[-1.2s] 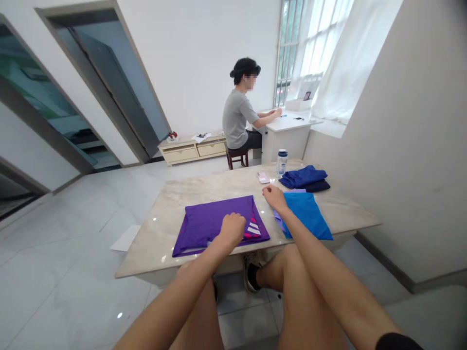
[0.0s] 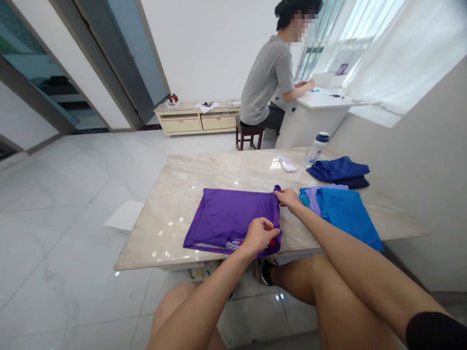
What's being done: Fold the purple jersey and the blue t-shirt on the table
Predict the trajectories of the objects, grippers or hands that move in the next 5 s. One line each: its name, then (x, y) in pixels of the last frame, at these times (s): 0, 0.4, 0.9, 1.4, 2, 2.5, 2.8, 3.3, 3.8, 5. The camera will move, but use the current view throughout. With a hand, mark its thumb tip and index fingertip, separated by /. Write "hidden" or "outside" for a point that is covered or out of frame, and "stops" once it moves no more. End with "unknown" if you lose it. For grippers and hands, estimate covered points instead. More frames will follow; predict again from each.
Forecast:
purple jersey: (232, 220) (226, 221) (218, 225) (215, 224) (218, 222) (222, 227) (222, 229) (223, 225) (232, 194) (237, 200)
left hand: (282, 231)/(272, 229) (227, 231)/(221, 229) (200, 238)/(195, 242) (182, 235)/(183, 233) (194, 230)/(193, 228) (195, 235)/(193, 236) (209, 219)/(203, 226) (210, 215)/(205, 219) (209, 193)/(203, 196) (212, 196)/(205, 197)
right hand: (273, 193)/(274, 197) (243, 183)/(242, 190) (213, 192)/(213, 197) (211, 194)/(205, 199) (221, 223)/(221, 222) (246, 229)/(249, 227) (235, 222)/(243, 222) (238, 211)/(245, 213) (258, 174)/(258, 177) (259, 176)/(256, 175)

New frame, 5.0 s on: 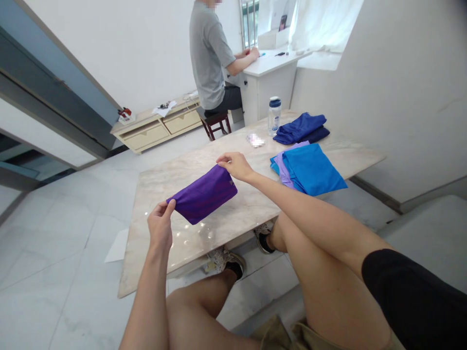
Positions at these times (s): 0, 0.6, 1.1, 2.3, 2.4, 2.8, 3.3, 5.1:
purple jersey: (204, 194) (201, 194) (212, 210) (225, 216) (225, 216) (230, 218) (197, 219) (142, 249)
left hand: (175, 200)/(172, 204) (170, 200)/(158, 205) (180, 210)/(171, 212) (207, 219)/(197, 214) (208, 219)/(200, 214) (217, 219)/(210, 223) (184, 224)/(182, 232) (195, 194)/(195, 193)
right hand: (219, 164)/(216, 164) (218, 169)/(215, 168) (222, 178)/(221, 178) (242, 204)/(248, 201) (241, 204)/(248, 202) (241, 201)/(250, 200) (241, 201)/(248, 200) (235, 200)/(237, 200)

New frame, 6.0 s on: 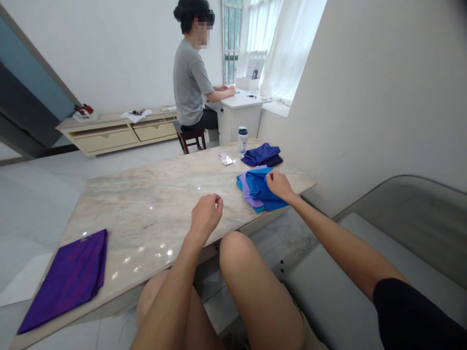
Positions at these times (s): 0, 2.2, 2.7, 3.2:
bright blue printed t-shirt: (266, 190) (90, 203) (144, 200) (158, 230)
right hand: (269, 175)/(266, 178) (176, 119)/(202, 129) (217, 139)/(225, 141) (159, 119)/(158, 132)

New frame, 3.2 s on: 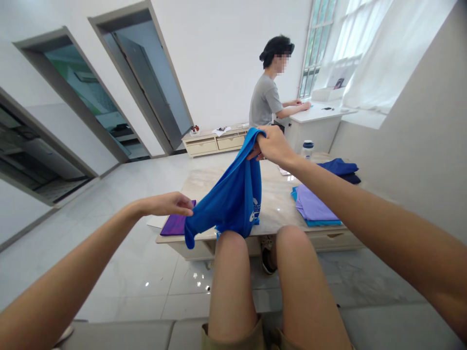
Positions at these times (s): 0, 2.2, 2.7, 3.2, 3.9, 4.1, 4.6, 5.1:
bright blue printed t-shirt: (233, 194) (236, 172) (239, 176) (231, 141) (243, 202) stops
left hand: (197, 212)/(190, 209) (133, 135)/(132, 133) (182, 137)/(178, 139) (170, 133)/(170, 132) (204, 238)/(209, 226) (206, 238)/(210, 234) (211, 241)/(216, 234) (202, 239)/(204, 237)
right hand: (247, 134)/(245, 141) (353, 88)/(356, 85) (276, 117)/(282, 123) (288, 119)/(284, 113) (293, 219)/(283, 212) (291, 223)/(286, 220) (291, 226)/(288, 223) (298, 227)/(291, 220)

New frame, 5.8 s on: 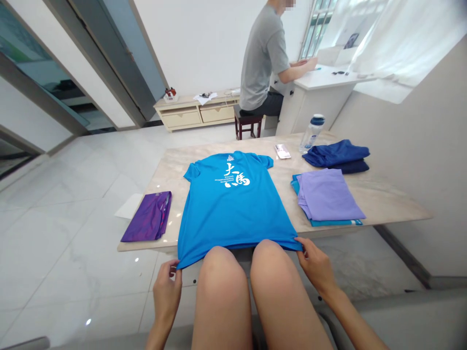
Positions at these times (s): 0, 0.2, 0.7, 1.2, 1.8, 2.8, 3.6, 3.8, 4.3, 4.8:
bright blue printed t-shirt: (234, 206) (234, 207) (233, 202) (235, 204) (235, 213) (234, 213) (235, 222) (234, 219) (240, 227) (217, 225)
left hand: (179, 269)/(179, 265) (182, 276)/(183, 274) (205, 222)/(208, 218) (210, 214)/(205, 203) (199, 222)/(198, 225) (193, 191)/(193, 192) (215, 232)/(216, 226) (216, 227)/(216, 230) (219, 173)/(216, 144) (247, 63)/(200, 101)
right hand: (301, 250)/(295, 244) (299, 260)/(293, 257) (272, 215)/(266, 202) (259, 214)/(259, 201) (280, 210)/(274, 209) (268, 187)/(265, 187) (258, 225)/(253, 224) (262, 206)/(256, 205) (231, 130)/(233, 133) (233, 189)/(240, 175)

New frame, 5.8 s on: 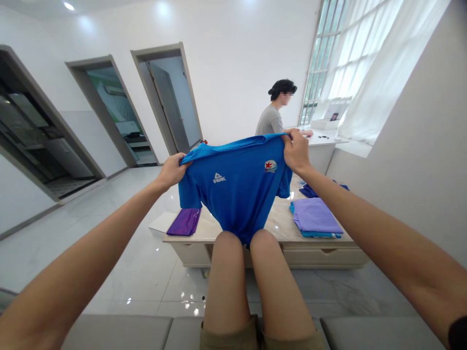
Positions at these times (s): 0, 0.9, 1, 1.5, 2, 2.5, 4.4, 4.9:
bright blue printed t-shirt: (237, 185) (245, 204) (246, 215) (244, 214) (244, 222) (243, 216) (242, 224) (250, 222)
left hand: (192, 160)/(189, 163) (194, 191)/(187, 195) (200, 206)/(195, 210) (208, 203)/(205, 205) (217, 203)/(216, 204) (227, 198)/(226, 195) (215, 211)/(211, 215) (208, 215)/(209, 220)
right hand: (282, 134)/(278, 137) (302, 174)/(303, 172) (298, 193)/(297, 192) (283, 192)/(283, 194) (271, 193)/(274, 195) (259, 190)/(259, 188) (256, 214)/(257, 218) (269, 219)/(271, 224)

